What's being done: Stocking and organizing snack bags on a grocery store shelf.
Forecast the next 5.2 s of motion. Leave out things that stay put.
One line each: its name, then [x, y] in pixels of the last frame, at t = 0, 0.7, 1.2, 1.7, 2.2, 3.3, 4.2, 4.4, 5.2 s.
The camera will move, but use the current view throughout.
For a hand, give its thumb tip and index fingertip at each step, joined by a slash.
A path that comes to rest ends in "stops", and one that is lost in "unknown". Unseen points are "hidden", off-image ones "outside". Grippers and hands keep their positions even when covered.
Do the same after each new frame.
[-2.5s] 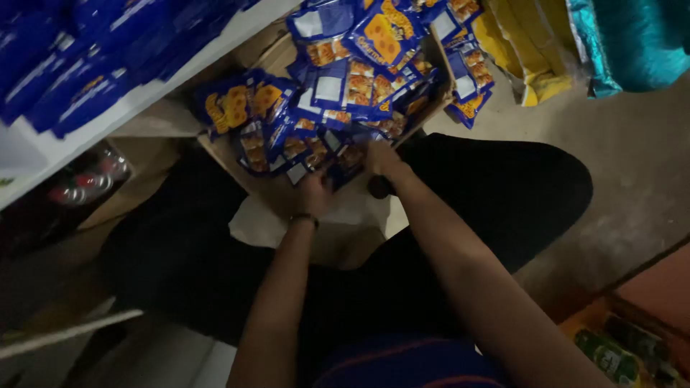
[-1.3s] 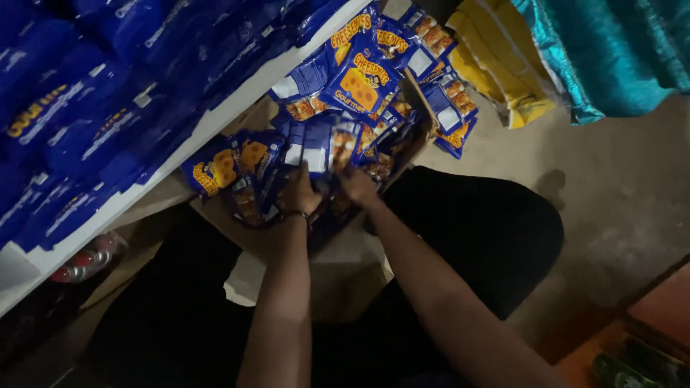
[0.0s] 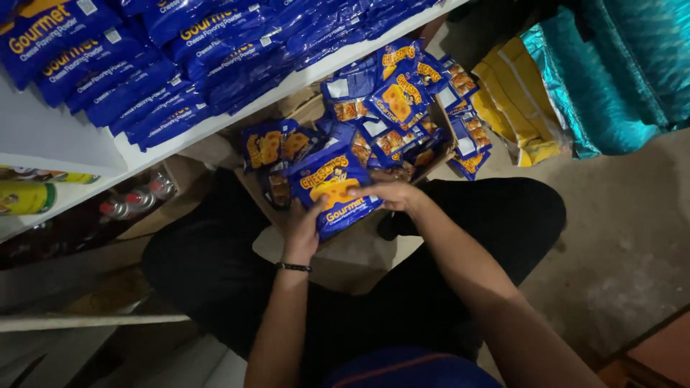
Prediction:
blue Cheesemiss cheese powder bag: [332, 191] [325, 193] [316, 190] [324, 188] [332, 208] [340, 209] [329, 210] [318, 206] [309, 205]
left hand: [324, 197]/[314, 181] [330, 205]/[330, 200] [325, 212]/[313, 194] [301, 203]/[306, 196] [321, 217]/[320, 206] [335, 217]/[336, 206] [309, 211]/[313, 200] [300, 211]/[311, 201] [289, 208]/[290, 197]
right hand: [350, 194]/[345, 182] [344, 190]/[345, 192] [344, 189]/[341, 186] [338, 173]/[335, 165] [336, 167]/[328, 160] [345, 155]/[350, 149] [338, 167]/[334, 175] [329, 192]/[330, 191] [335, 196]/[328, 191]

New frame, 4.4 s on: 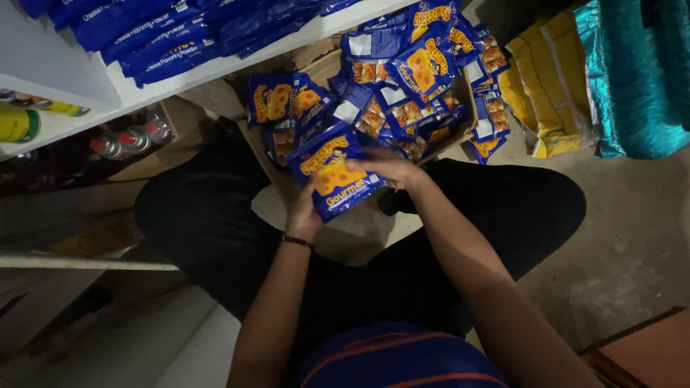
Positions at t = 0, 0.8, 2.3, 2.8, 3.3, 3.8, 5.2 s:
blue Cheesemiss cheese powder bag: [335, 171] [326, 169] [358, 150] [361, 146] [362, 143] [421, 18] outside
left hand: [314, 173]/[326, 165] [305, 169]/[307, 157] [335, 178]/[344, 175] [337, 168]/[327, 151] [334, 161]/[332, 147] [376, 65]/[348, 12] outside
right hand: [350, 159]/[349, 158] [356, 164]/[347, 157] [381, 120]/[375, 114] [389, 110]/[380, 100] [386, 142]/[392, 105] [468, 11]/outside outside

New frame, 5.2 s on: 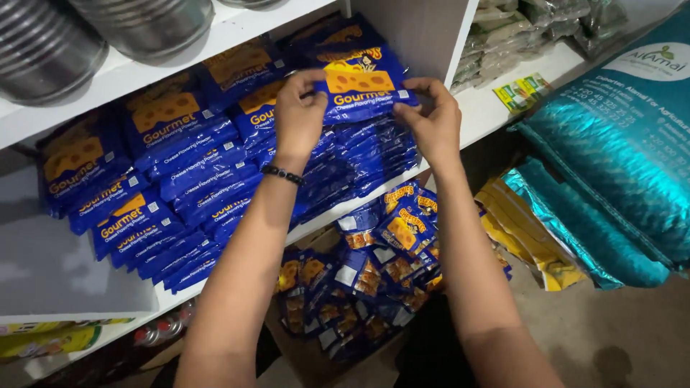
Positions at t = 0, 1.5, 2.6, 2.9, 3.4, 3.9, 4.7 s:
blue Cheesemiss cheese powder bag: [356, 78] [331, 49] [325, 46] stops
left hand: [323, 92]/[323, 73] [319, 89]/[322, 83] [313, 77]/[315, 74] [310, 82]/[317, 69] [311, 83]/[317, 64] [305, 89]/[314, 62] [304, 90]/[315, 60]
right hand: [396, 110]/[405, 85] [368, 64]/[365, 52] [348, 58]/[354, 48] [350, 60]/[357, 54] [350, 62]/[354, 51] [350, 62]/[356, 49] [350, 61]/[356, 44]

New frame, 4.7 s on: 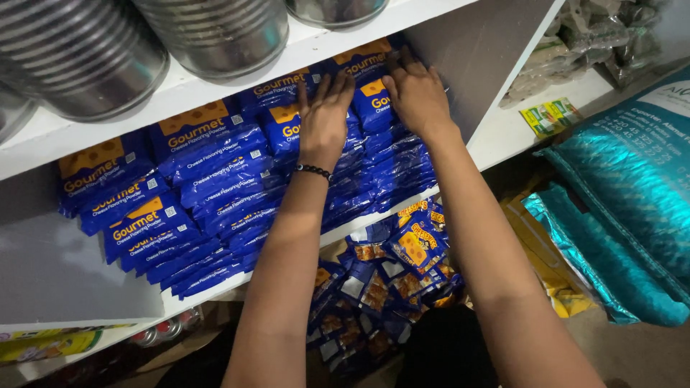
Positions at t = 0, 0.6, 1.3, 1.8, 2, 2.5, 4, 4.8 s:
blue Cheesemiss cheese powder bag: [364, 285] [364, 285] [364, 285] [364, 285] [364, 285] [364, 285] [364, 285] [363, 259]
left hand: [336, 105]/[350, 75] [336, 108]/[350, 74] [336, 100]/[345, 71] [339, 235]/[341, 209] [339, 297]/[330, 275] [341, 365]/[342, 353] [345, 295]/[340, 293] [350, 278]/[337, 255]
right hand: [385, 78]/[391, 61] [385, 77]/[390, 55] [389, 81]/[395, 50] [382, 213]/[380, 200] [365, 297]/[364, 285] [353, 359]/[353, 353] [383, 294]/[386, 291] [376, 277]/[381, 268]

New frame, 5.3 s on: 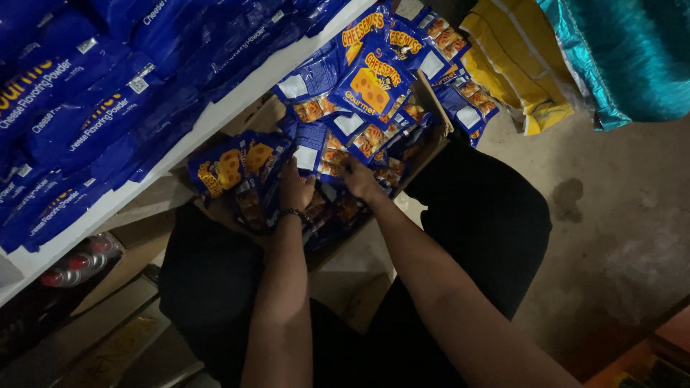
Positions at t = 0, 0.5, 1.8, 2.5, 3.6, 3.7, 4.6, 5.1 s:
blue Cheesemiss cheese powder bag: [319, 152] [319, 151] [319, 148] [319, 148] [320, 148] [318, 150] [307, 193] [323, 203]
left hand: [313, 176]/[292, 155] [314, 177]/[292, 155] [314, 172]/[291, 151] [313, 173]/[291, 151] [313, 174]/[294, 154] [312, 178]/[294, 155] [283, 190]/[282, 186] [261, 188]/[263, 185]
right hand: [340, 169]/[344, 160] [340, 170]/[341, 162] [337, 167]/[340, 160] [333, 165]/[341, 160] [335, 163]/[341, 160] [338, 164]/[342, 160] [334, 184]/[336, 166] [348, 132]/[346, 144]

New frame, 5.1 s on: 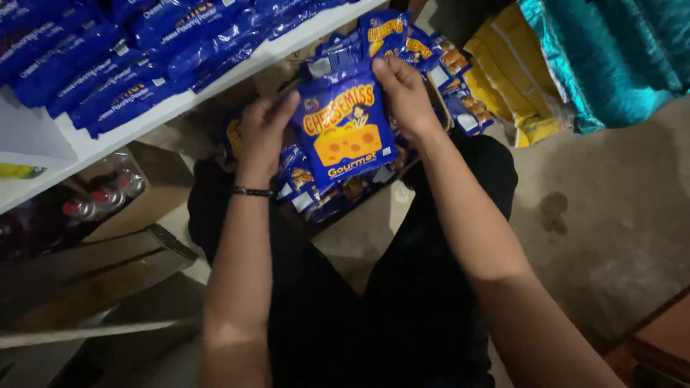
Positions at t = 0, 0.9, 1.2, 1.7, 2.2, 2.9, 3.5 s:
blue Cheesemiss cheese powder bag: [345, 126] [321, 105] [321, 99] [318, 123] [308, 106] [314, 121] [317, 125]
left hand: [297, 102]/[295, 108] [278, 91]/[296, 89] [298, 108]/[300, 94] [303, 119]/[301, 106] [300, 125]/[300, 108] [296, 112]/[296, 104] [280, 102]/[292, 99]
right hand: [375, 70]/[371, 82] [334, 91]/[330, 79] [352, 65]/[336, 72] [336, 98]/[335, 125] [336, 115]/[332, 116] [333, 111]/[326, 106] [348, 86]/[331, 98]

